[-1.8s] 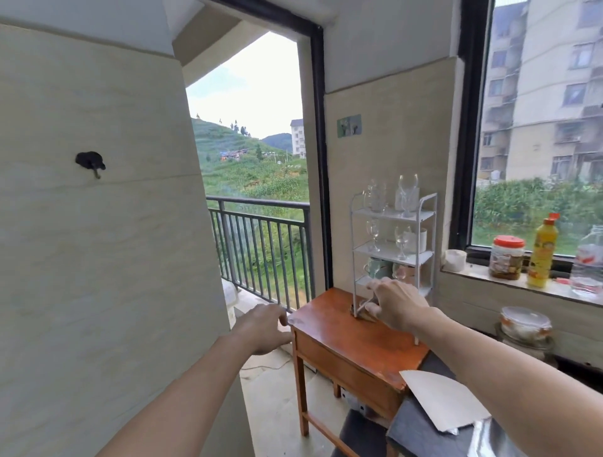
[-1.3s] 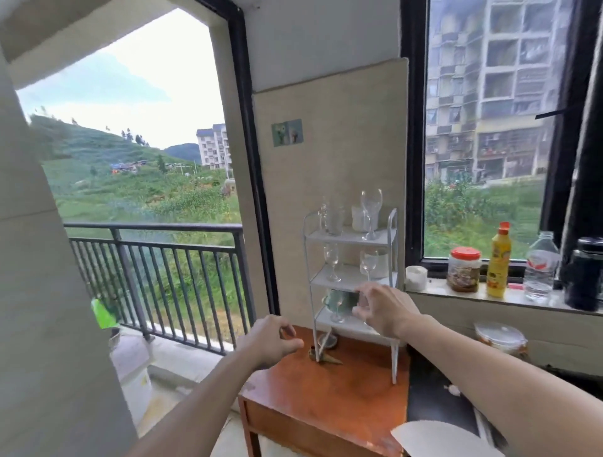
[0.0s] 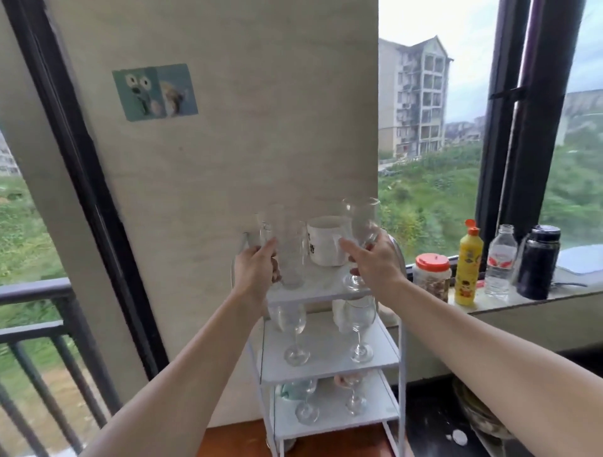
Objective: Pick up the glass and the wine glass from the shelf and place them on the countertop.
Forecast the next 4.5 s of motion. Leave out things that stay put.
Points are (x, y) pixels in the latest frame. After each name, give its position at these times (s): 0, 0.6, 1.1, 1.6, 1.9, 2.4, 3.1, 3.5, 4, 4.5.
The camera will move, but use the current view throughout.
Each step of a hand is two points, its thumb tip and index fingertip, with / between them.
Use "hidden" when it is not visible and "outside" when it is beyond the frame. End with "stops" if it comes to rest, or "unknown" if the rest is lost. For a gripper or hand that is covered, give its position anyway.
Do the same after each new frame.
patterned glass mug: (287, 259) (459, 342) hidden hidden hidden hidden hidden hidden hidden hidden
large wine glass: (360, 240) outside hidden hidden hidden hidden hidden hidden hidden hidden
left hand: (276, 241)/(274, 254) (418, 309)/(421, 330) unknown
right hand: (339, 239)/(358, 229) (583, 346)/(592, 317) unknown

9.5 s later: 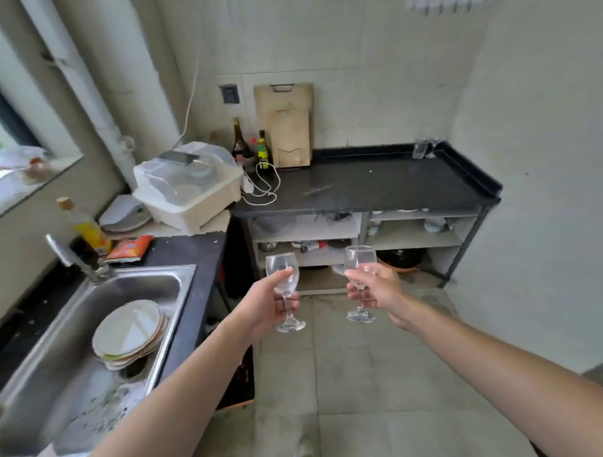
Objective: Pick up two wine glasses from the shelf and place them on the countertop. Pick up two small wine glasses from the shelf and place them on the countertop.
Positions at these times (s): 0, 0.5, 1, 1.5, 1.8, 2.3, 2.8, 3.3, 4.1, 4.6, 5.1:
small wine glass: (285, 289) (369, 212) (415, 177) (418, 155) (422, 145) (429, 145) (428, 153) stops
small wine glass: (360, 281) (433, 222) (474, 180) (464, 156) (465, 143) (450, 143) (447, 151) stops
left hand: (294, 271)/(297, 282) (381, 199)/(378, 211) (427, 165)/(423, 176) (428, 143)/(424, 153) (432, 135)/(428, 141) (439, 142)/(431, 141) (438, 149)/(430, 147) (415, 154)/(411, 156) (367, 205)/(357, 210) (334, 283)/(327, 295) outside
right hand: (344, 272)/(351, 268) (423, 209)/(429, 215) (465, 171)/(471, 175) (456, 150)/(462, 152) (457, 140)/(464, 140) (445, 144)/(450, 142) (444, 154)/(446, 150) (430, 155)/(426, 157) (371, 183)/(364, 186) (323, 253)/(314, 260) (246, 413)/(235, 426)

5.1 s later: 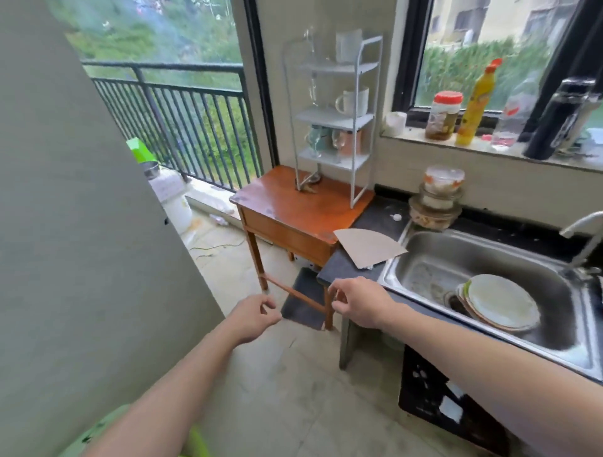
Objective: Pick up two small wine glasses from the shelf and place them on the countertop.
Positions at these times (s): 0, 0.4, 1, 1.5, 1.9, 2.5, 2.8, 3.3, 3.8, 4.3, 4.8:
small wine glass: (315, 142) (315, 142) (315, 142) (315, 142) (311, 144) (307, 145) (315, 170) (353, 257) (517, 432) outside hidden
small wine glass: (339, 146) (339, 146) (339, 146) (339, 146) (332, 148) (329, 157) (338, 181) (376, 306) outside hidden hidden
left hand: (281, 316)/(276, 312) (230, 235)/(227, 235) (265, 174)/(264, 174) (295, 148)/(293, 146) (313, 143)/(311, 139) (310, 144)/(311, 144) (322, 166)/(324, 173) (372, 259)/(372, 269) outside unknown
right hand: (330, 302)/(328, 296) (271, 226)/(272, 215) (299, 164)/(307, 154) (322, 148)/(336, 144) (325, 148)/(334, 142) (323, 157)/(334, 154) (334, 175)/(344, 183) (394, 297)/(392, 308) outside unknown

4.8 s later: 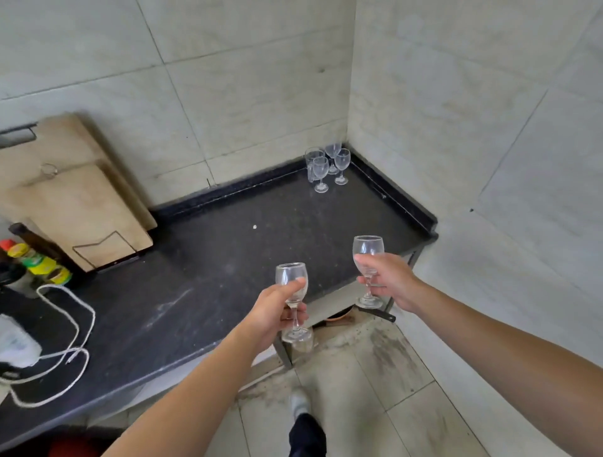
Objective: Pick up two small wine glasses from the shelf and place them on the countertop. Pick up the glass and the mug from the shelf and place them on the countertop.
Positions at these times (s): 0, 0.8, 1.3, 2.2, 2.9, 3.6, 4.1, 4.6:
small wine glass: (293, 300) (320, 178) (331, 179) stops
small wine glass: (368, 269) (358, 169) (350, 170) stops
left hand: (304, 280)/(304, 293) (331, 170)/(325, 176) (342, 179)/(331, 174) (272, 229)/(267, 231) outside unknown
right hand: (354, 257)/(357, 259) (347, 171)/(356, 164) (345, 177)/(348, 166) (296, 213)/(293, 213) outside unknown

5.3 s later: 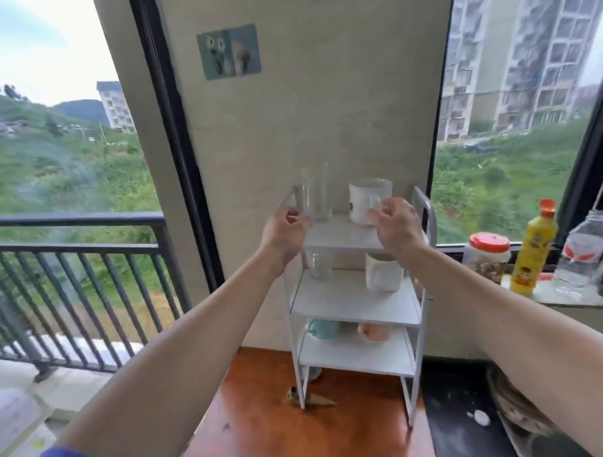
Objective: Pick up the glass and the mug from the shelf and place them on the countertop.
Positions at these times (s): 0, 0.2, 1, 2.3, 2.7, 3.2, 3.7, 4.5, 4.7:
tall clear glass mug: (316, 191) (316, 191) (315, 206) hidden hidden hidden hidden hidden hidden
left hand: (310, 217)/(306, 215) (313, 195)/(300, 193) (295, 188)/(299, 202) unknown

